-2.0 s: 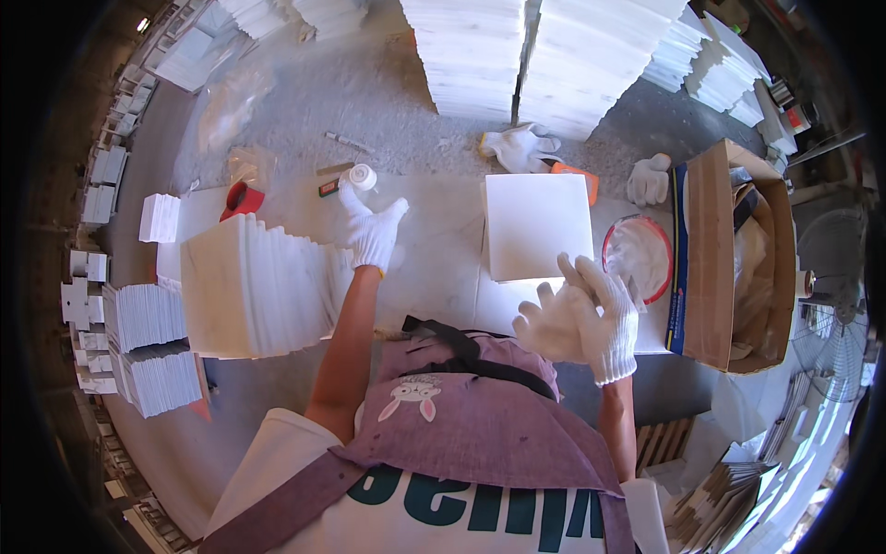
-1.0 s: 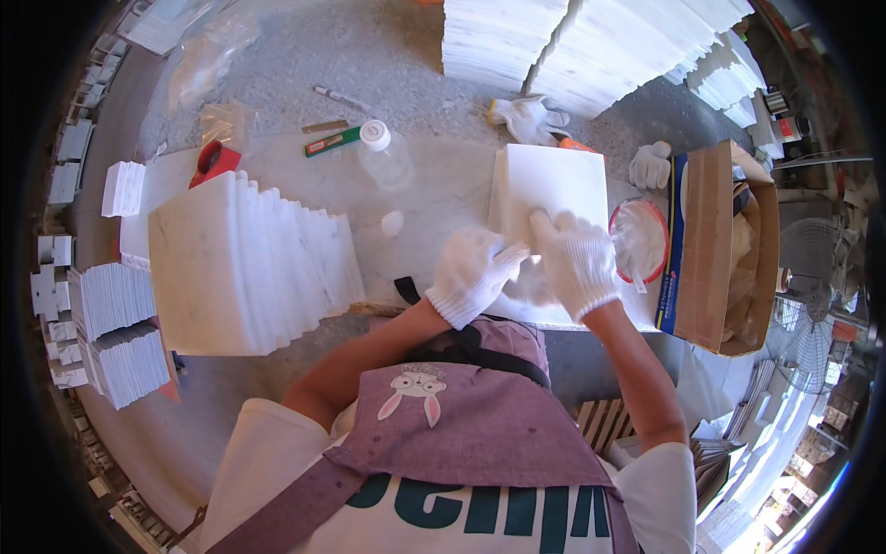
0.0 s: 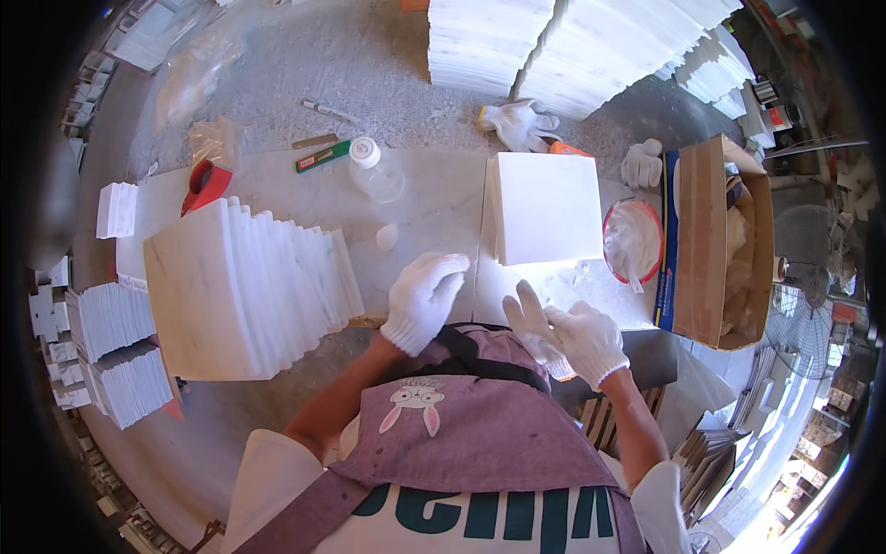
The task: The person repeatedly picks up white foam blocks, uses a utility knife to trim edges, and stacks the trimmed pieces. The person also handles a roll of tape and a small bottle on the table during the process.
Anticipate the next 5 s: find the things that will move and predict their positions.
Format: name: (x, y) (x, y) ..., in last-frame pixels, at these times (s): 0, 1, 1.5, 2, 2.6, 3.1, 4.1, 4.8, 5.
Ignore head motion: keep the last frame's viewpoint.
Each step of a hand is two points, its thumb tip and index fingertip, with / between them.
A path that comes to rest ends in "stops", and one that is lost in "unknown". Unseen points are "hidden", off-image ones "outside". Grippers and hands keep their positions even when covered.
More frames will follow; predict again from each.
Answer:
loose white work glove with yellow cuff: (537, 332) (550, 338) (528, 270) (510, 311) (530, 298) (513, 277) stops
left hand: (459, 277)/(464, 262) (561, 299)/(568, 286) (516, 287)/(526, 262) (476, 260)/(478, 246) (499, 252)/(486, 235) (515, 251)/(492, 228) (519, 232)/(506, 225) (143, 370)/(153, 339) (147, 349)/(160, 326)
right hand: (555, 325)/(548, 311) (589, 322)/(579, 302) (560, 232)/(560, 216) (511, 302)/(519, 277) (558, 277)/(556, 247) (592, 245)/(593, 230) (598, 257)/(588, 246) (506, 307)/(499, 279) (498, 303)/(494, 275)

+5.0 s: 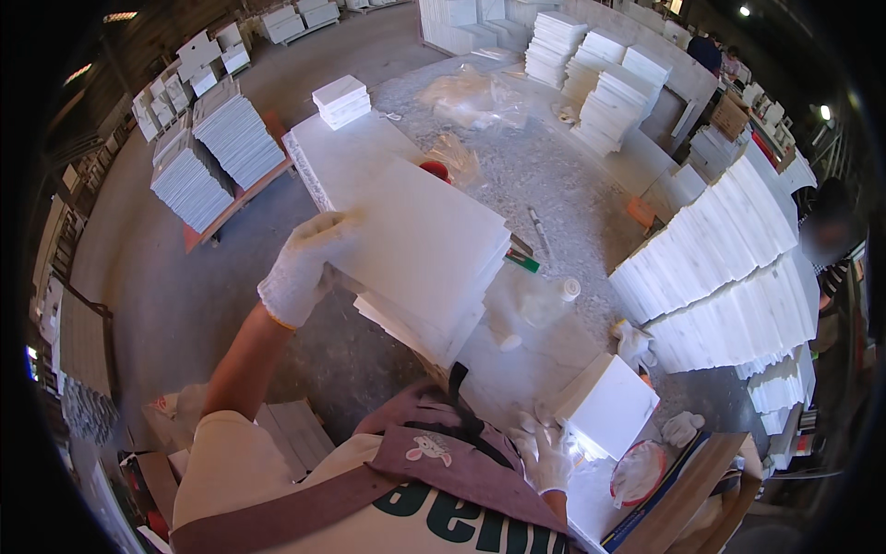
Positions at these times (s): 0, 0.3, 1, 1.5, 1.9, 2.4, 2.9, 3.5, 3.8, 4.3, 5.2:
small batch of white square tiles: (419, 242) (423, 257) (419, 252) (443, 259) (454, 252) (452, 262) (434, 267) (455, 280) (440, 270) (419, 248) (417, 252)
left hand: (353, 221)/(365, 223) (361, 235)/(354, 228) (350, 232)/(337, 195) (403, 257)/(416, 231) (417, 262)/(432, 229) (415, 272)/(427, 235) (398, 253)/(421, 235) (415, 252)/(433, 224) (407, 247)/(426, 226) (393, 239)/(408, 252) (400, 239)/(401, 260)
right hand: (525, 444)/(538, 426) (524, 437)/(535, 421) (480, 366)/(502, 318) (505, 303)/(531, 282) (513, 300)/(545, 279) (522, 301)/(563, 281) (512, 292)/(546, 279) (526, 335)/(543, 328) (506, 330)/(533, 325) (442, 333)/(504, 321) (418, 316)/(490, 306)

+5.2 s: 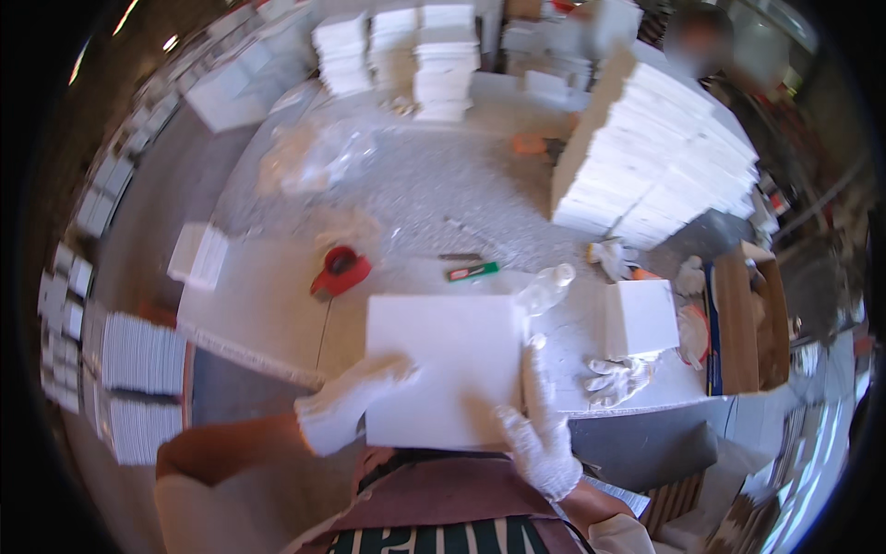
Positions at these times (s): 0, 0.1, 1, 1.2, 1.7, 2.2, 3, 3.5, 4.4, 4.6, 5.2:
small batch of white square tiles: (443, 370) (436, 369) (437, 367) (439, 366) (438, 360) (444, 362) (312, 418) (247, 414) (265, 329) (267, 315) (272, 318)
left hand: (403, 364)/(416, 376) (396, 368)/(409, 379) (400, 371)/(408, 371) (383, 360)/(395, 360) (383, 340)/(401, 350) (402, 354)/(415, 354) (296, 451)/(291, 430) (234, 424)/(237, 398) (250, 326)/(259, 327) (254, 314)/(266, 316) (253, 314)/(250, 310)
right hand: (496, 414)/(535, 351) (486, 415)/(528, 354) (470, 428)/(519, 359) (487, 423)/(522, 358) (529, 367)/(542, 328) (506, 353)/(496, 318) (323, 455)/(379, 361) (256, 416)/(309, 379) (276, 320)/(316, 316) (276, 307)/(311, 306) (296, 363)/(313, 358)

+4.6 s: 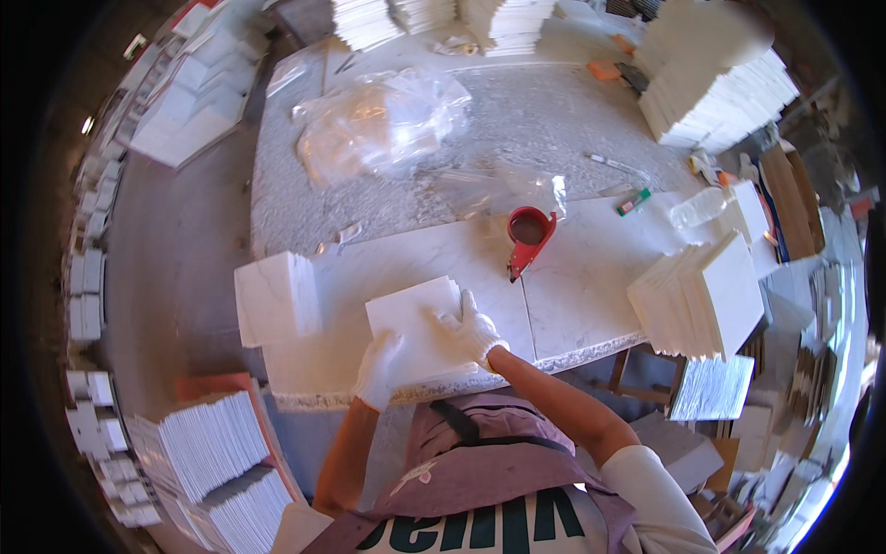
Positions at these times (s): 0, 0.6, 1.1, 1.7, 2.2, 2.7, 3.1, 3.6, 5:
small batch of white square tiles: (418, 330) (411, 329) (457, 319) hidden hidden hidden hidden hidden hidden
tall stack of white square tiles: (696, 298) (696, 298) (698, 296) (619, 320) (661, 334) (644, 333) (569, 334) (544, 315) (587, 289)
left hand: (394, 336)/(404, 331) (384, 337)/(372, 333) (565, 288)/(571, 282) (623, 262)/(622, 263) (644, 262)/(645, 268) (643, 263)/(635, 272) (612, 257)/(603, 272) (566, 214)/(568, 226) (722, 339)/(721, 333)
right hand: (436, 314)/(465, 294) (502, 364)/(504, 349) (698, 336)/(697, 324) unknown

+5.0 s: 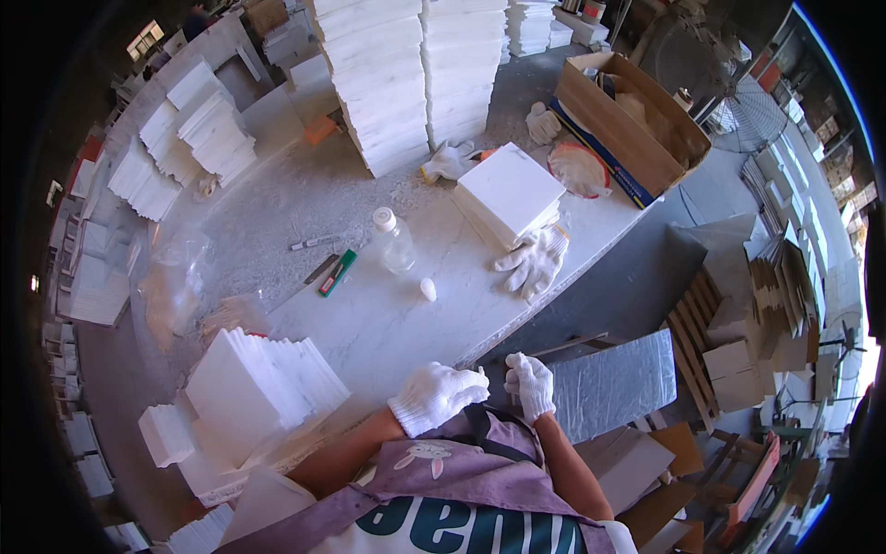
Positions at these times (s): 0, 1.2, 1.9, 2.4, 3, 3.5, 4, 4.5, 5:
flat metal blade: hidden (595, 202) (590, 200) (593, 202) (563, 178) (510, 185) (514, 177) (545, 168) (533, 167)
small white glue bottle: (428, 289) (428, 289) (428, 289) (428, 289) (428, 289) (428, 289) (428, 289) (420, 312) (423, 309)
left hand: (482, 395)/(485, 384) (514, 292)/(510, 286) (580, 271)/(575, 268) (574, 266)/(569, 267) (564, 273)/(559, 275) (548, 281)/(544, 286) (493, 299)/(478, 289) (434, 303)/(396, 302) (433, 299)/(413, 297)
right hand: (516, 358)/(507, 362) (603, 203)/(605, 193) (597, 201)/(594, 199) (595, 201)/(589, 202) (589, 179)/(579, 180) (533, 186)/(525, 182) (540, 183)/(535, 172) (557, 196)/(542, 199) (547, 182)/(533, 180)

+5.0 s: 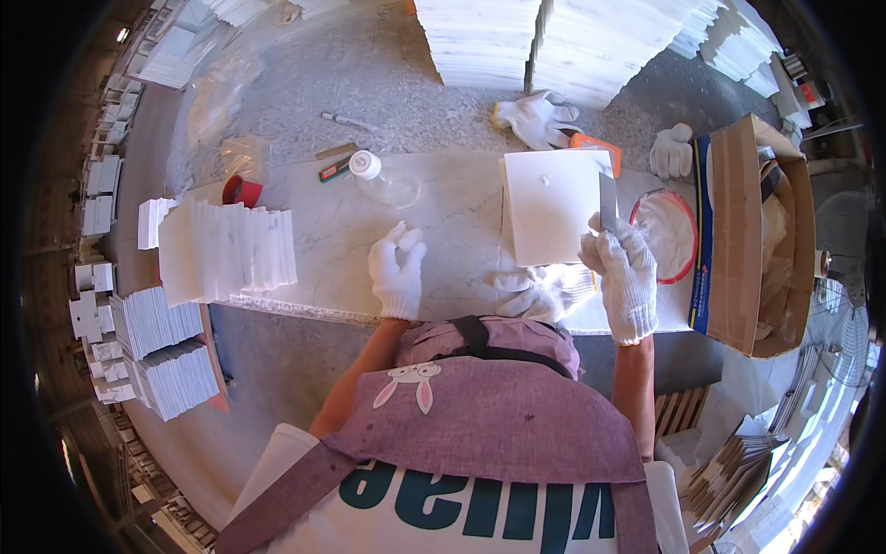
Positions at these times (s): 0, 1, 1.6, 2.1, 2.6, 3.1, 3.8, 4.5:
flat metal blade: (608, 202) (571, 209) (549, 187) (555, 184) (551, 197) (549, 206) (544, 173) (540, 184)
small white glue bottle: (401, 251) (459, 230) (459, 252) (463, 256) (462, 253) (460, 252) (461, 239) (463, 210)
left hand: (421, 246)/(403, 231) (468, 242)/(459, 216) (474, 263)/(459, 237) (474, 267)/(463, 237) (479, 267)/(464, 236) (478, 265)/(465, 232) (477, 255)/(461, 222) (473, 224)/(462, 190)
right hand: (605, 235)/(598, 214) (583, 235)/(582, 208) (564, 211)/(559, 183) (571, 212)/(562, 180) (565, 221)/(560, 196) (565, 226)/(556, 201) (558, 208)/(553, 177) (554, 216)/(548, 190)

